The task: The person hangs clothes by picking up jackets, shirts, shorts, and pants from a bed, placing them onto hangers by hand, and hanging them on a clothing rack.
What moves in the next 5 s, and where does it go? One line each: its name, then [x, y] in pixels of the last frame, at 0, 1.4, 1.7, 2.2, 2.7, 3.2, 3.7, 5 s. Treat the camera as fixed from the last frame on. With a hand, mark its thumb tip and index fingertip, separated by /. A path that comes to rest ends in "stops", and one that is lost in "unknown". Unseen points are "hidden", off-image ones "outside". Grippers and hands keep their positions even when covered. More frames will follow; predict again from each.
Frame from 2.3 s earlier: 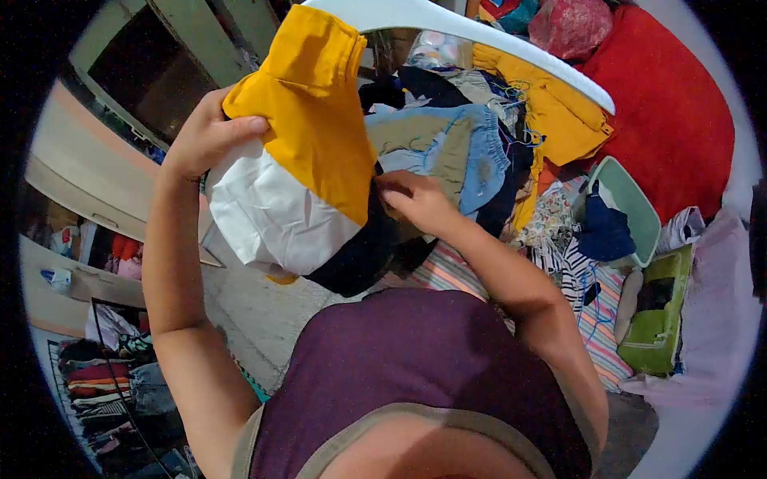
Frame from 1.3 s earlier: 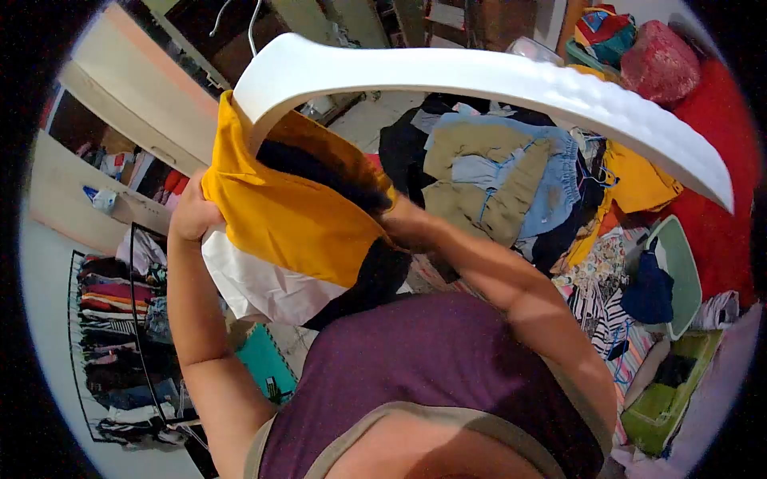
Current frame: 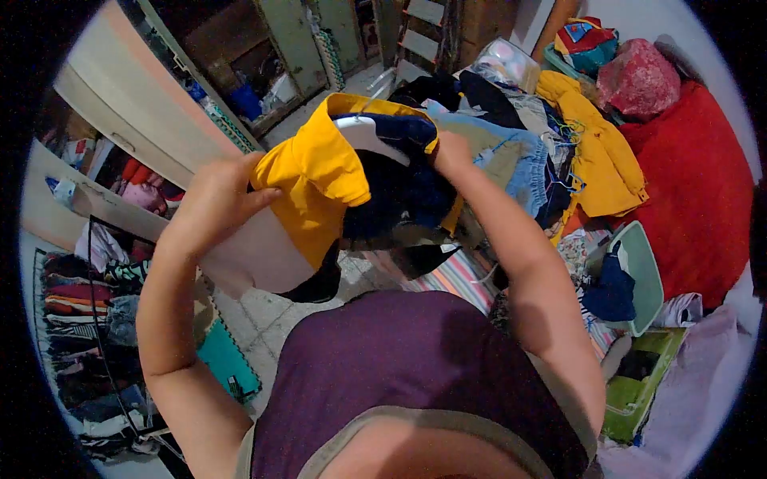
yellow, white and navy jacket: [321, 204] [285, 178] [277, 176] [311, 103] [329, 106] [327, 102] [319, 101] [343, 97]
white plastic hanger: [360, 126] [263, 73] [250, 44] outside hidden hidden outside outside
left hand: [272, 193]/[264, 169] [214, 156]/[210, 133] [207, 128]/[192, 105] [255, 202]/[263, 198] [258, 184]/[272, 172] [235, 152]/[240, 145] [218, 124]/[217, 109] [265, 171]/[269, 168]
right hand: [426, 147]/[427, 136] [319, 92]/[305, 55] [291, 79]/[286, 46] outside outside outside outside outside

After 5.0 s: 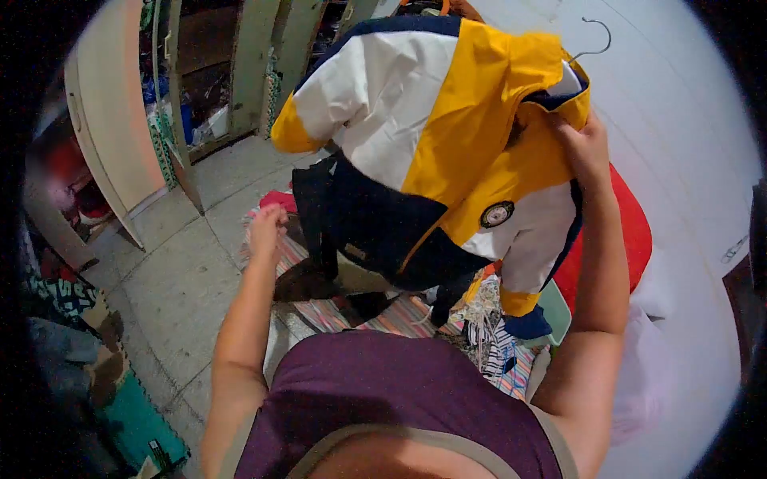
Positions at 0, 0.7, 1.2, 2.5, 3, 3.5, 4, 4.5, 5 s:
yellow, white and navy jacket: [455, 174] [389, 287] [402, 272] [409, 261] [369, 320] [235, 356] [144, 311] [107, 224] [76, 215]
white plastic hanger: [566, 81] [360, 244] [333, 259] [334, 278] [328, 298] [203, 312] [114, 232] [84, 179] [59, 177]
left hand: [279, 209]/[281, 207] [317, 265]/[330, 230] [305, 273]/[312, 242] [341, 273]/[340, 259] [304, 335]/[296, 322] [183, 355]/[166, 341] [114, 376]/[101, 368] [104, 361]/[100, 361] [89, 345]/[86, 346]
right hand: [558, 121]/[557, 104] [402, 275]/[411, 244] [436, 283]/[443, 243] [427, 271]/[423, 241] [401, 286]/[388, 255] [314, 299]/[288, 278] [190, 266]/[186, 250] [134, 198]/[133, 189] [89, 184]/[91, 177]

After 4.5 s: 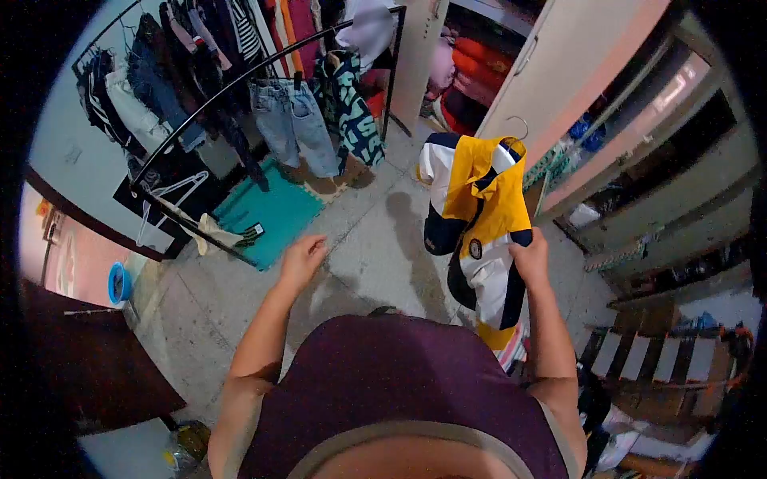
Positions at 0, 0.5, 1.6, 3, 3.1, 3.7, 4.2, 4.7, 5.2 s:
yellow, white and navy jacket: [477, 216] [459, 145] [401, 72] [384, 69] stops
white plastic hanger: [508, 150] [479, 83] [394, 27] [378, 34] stops
navy and mint patterned top on a wooden hanger: [354, 114] [354, 114] [354, 114] [348, 106] [348, 108] [358, 97] [412, 109] [469, 119] [452, 71]
left hand: [325, 250]/[323, 240] [332, 211]/[329, 202] [308, 133]/[305, 129] [338, 127]/[336, 124] [336, 129]/[335, 125] [310, 162]/[309, 157] [331, 135]/[332, 133] [392, 100]/[398, 96] [362, 105]/[363, 104]
right hand: [517, 246]/[524, 237] [498, 145]/[504, 141] [413, 57]/[419, 52] [354, 85]/[358, 76] [346, 89]/[351, 81] [365, 76]/[368, 75] [438, 86]/[440, 84] [483, 106]/[489, 103] [466, 56]/[469, 53]

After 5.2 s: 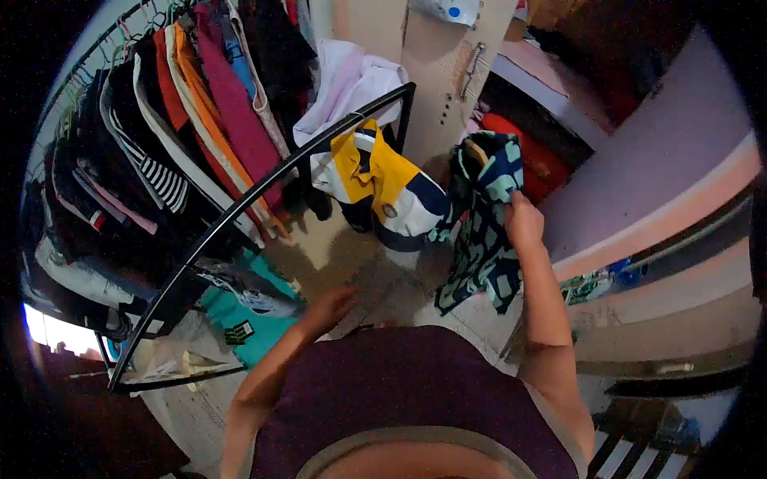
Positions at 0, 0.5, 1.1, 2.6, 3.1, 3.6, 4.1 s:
navy and mint patterned top on a wooden hanger: [483, 222] [455, 184] [410, 181] [405, 107] [405, 107] hidden hidden
white and lilac garment: [350, 90] [350, 90] [350, 90] [327, 76] [351, 22] outside [488, 13]
left hand: [353, 305]/[354, 294] [360, 295]/[359, 286] [348, 261]/[346, 250] [324, 127]/[320, 117] [365, 52]/[340, 46] [395, 5]/outside [473, 41]/[470, 35]
right hand: [509, 206]/[515, 199] [455, 171]/[460, 165] [422, 192]/[424, 185] [350, 32]/[346, 33] outside outside outside

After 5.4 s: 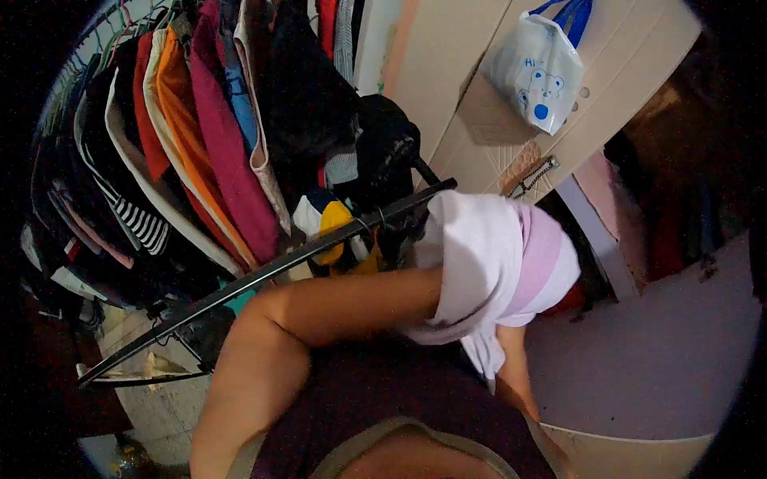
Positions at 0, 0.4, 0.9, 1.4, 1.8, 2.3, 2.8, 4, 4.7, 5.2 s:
yellow, white and navy jacket: [336, 234] [336, 234] [336, 234] [336, 234] [336, 234] [336, 234] [336, 234] [347, 237] [378, 191] [378, 191]
white and lilac garment: [497, 263] [559, 223] [456, 140] [146, 340] outside outside hidden outside stops
left hand: [524, 296]/[532, 268] [473, 283]/[471, 190] [449, 218]/[436, 170] outside/[129, 440] outside outside unknown
right hand: [506, 289]/[504, 277] [582, 246]/[579, 233] [546, 170]/[539, 157] [297, 242]/[272, 230] outside outside/[300, 473] [334, 451]/[327, 440] [374, 252]/[394, 223] [333, 338]/[319, 326] [319, 450]/[311, 450]

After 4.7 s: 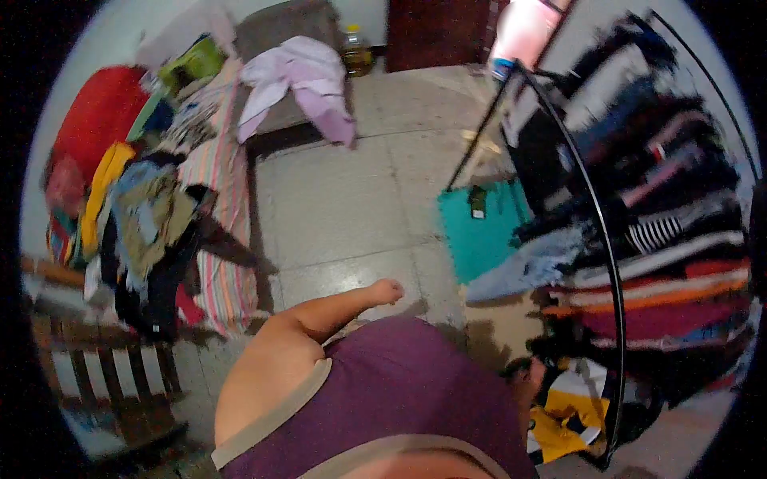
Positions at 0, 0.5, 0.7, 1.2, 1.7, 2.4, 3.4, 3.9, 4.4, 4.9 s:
olive and light blue garment on a blue hanger: [153, 216] [153, 216] [153, 216] [153, 216] [153, 216] [153, 216] [146, 221] [117, 194] [109, 188] [127, 182]
left hand: [403, 294]/[401, 298] [102, 312]/[121, 302] [92, 376]/[100, 357] [89, 243]/[101, 225] [96, 170]/[106, 163] [72, 193]/[75, 194] [128, 209]/[131, 209] [117, 203]/[119, 204] [92, 200]/[84, 213] [113, 198]/[114, 202]
right hand: [521, 368]/[532, 358] [395, 288]/[393, 277] [350, 246]/[351, 238] [360, 181]/[364, 180] [313, 156]/[317, 156] [183, 180]/[186, 181] [149, 203]/[146, 199] [117, 164]/[122, 161] stops

